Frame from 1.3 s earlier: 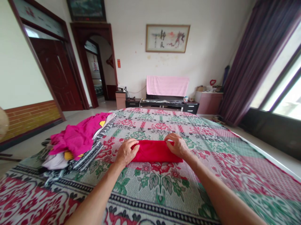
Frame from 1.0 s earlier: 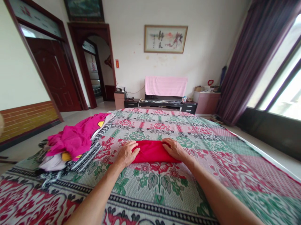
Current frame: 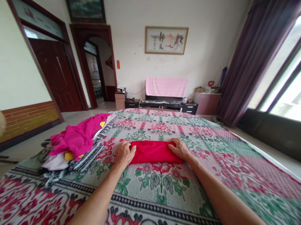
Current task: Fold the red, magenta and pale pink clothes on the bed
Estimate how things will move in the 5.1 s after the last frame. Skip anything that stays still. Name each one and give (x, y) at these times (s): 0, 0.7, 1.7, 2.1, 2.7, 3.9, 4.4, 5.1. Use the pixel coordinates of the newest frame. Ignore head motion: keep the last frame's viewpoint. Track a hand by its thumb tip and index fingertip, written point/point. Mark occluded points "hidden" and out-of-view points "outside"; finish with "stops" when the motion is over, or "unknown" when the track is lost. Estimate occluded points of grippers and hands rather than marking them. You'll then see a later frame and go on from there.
folded red garment: (154, 153) (156, 152) (154, 152) (153, 152) (152, 151) (154, 152) (169, 151) (232, 163)
left hand: (133, 146)/(131, 147) (134, 146)/(131, 150) (134, 146)/(132, 150) (134, 147)/(131, 149) (133, 144)/(132, 146) (133, 149)/(132, 151) (152, 148)/(148, 151) (219, 158)/(215, 159)
right hand: (170, 145)/(169, 144) (173, 142)/(173, 138) (175, 148)/(176, 154) (175, 149)/(175, 151) (174, 146)/(174, 147) (175, 150)/(175, 154) (196, 149)/(194, 149) (269, 162)/(266, 161)

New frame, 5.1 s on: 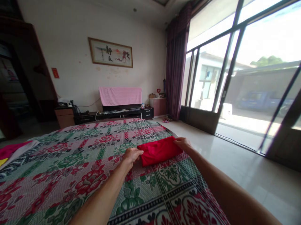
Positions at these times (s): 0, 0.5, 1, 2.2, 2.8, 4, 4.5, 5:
folded red garment: (160, 151) (164, 146) stops
magenta printed T-shirt: hidden hidden hidden outside (28, 166) (64, 176) (80, 175) (89, 162)
left hand: (144, 152)/(141, 153) (151, 149)/(149, 148) (104, 168)/(106, 170) outside (63, 170)/(65, 176) (43, 177)/(46, 182) (14, 181)/(20, 182) unknown
right hand: (174, 141)/(174, 141) (181, 136)/(180, 133) (141, 156)/(138, 156) (103, 168)/(100, 171) (105, 161)/(104, 161) (99, 162)/(100, 167) (128, 145)/(130, 148) (134, 143)/(136, 144)

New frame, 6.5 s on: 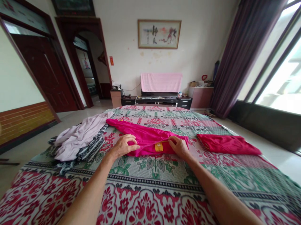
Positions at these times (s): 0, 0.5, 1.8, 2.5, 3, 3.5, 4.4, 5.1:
magenta printed T-shirt: (150, 139) (150, 139) (149, 140) (155, 140) (162, 138) (149, 134) (145, 141) (143, 148)
left hand: (136, 144)/(135, 143) (135, 143)/(137, 143) (140, 150)/(142, 147) (137, 145)/(137, 148) (120, 141)/(122, 139) (114, 139)/(112, 134) (94, 139)/(96, 138) (108, 145)/(107, 137)
right hand: (170, 141)/(168, 141) (174, 139)/(172, 138) (166, 139)/(162, 135) (176, 135)/(175, 137) (198, 134)/(196, 130) (173, 143)/(172, 138) (191, 136)/(186, 137) (179, 148)/(177, 145)

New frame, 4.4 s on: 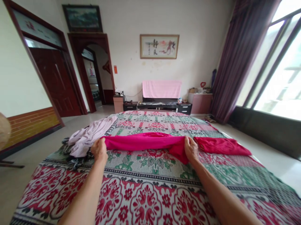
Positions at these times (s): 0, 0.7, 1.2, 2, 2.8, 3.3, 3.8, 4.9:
magenta printed T-shirt: (147, 142) (145, 148) (148, 148) (156, 150) (156, 147) (155, 148) (154, 149) (152, 148)
left hand: (102, 139)/(103, 138) (113, 145)/(112, 138) (108, 150)/(108, 144) (115, 146)/(114, 141) (117, 149)/(121, 140) (117, 144)/(120, 141) (110, 139)/(110, 135) (111, 138)/(112, 136)
right hand: (187, 137)/(183, 138) (176, 148)/(175, 145) (181, 149)/(178, 146) (178, 143)/(177, 143) (161, 152)/(159, 156) (166, 145)/(163, 146) (181, 150)/(181, 150) (188, 151)/(186, 155)

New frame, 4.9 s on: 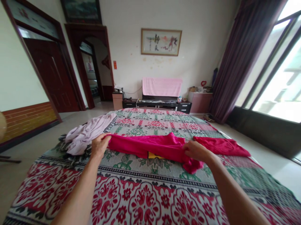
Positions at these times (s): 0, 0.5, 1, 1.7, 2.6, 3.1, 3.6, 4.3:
magenta printed T-shirt: (151, 147) (152, 128) (151, 120) (162, 111) (153, 93) (151, 129) (149, 131) (149, 132)
left hand: (110, 136)/(111, 134) (115, 108)/(115, 106) (112, 94)/(113, 91) (99, 66)/(97, 64) (111, 84)/(111, 80) (115, 139)/(117, 137) (112, 140)/(114, 137) (110, 143)/(112, 144)
right hand: (188, 151)/(186, 155) (193, 115)/(190, 115) unknown

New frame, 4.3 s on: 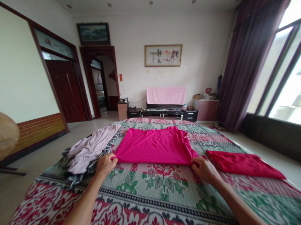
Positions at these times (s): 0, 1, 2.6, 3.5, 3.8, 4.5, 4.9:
left hand: (114, 158)/(116, 159) (126, 159)/(125, 162) stops
right hand: (194, 165)/(191, 165) (190, 146)/(193, 148) unknown

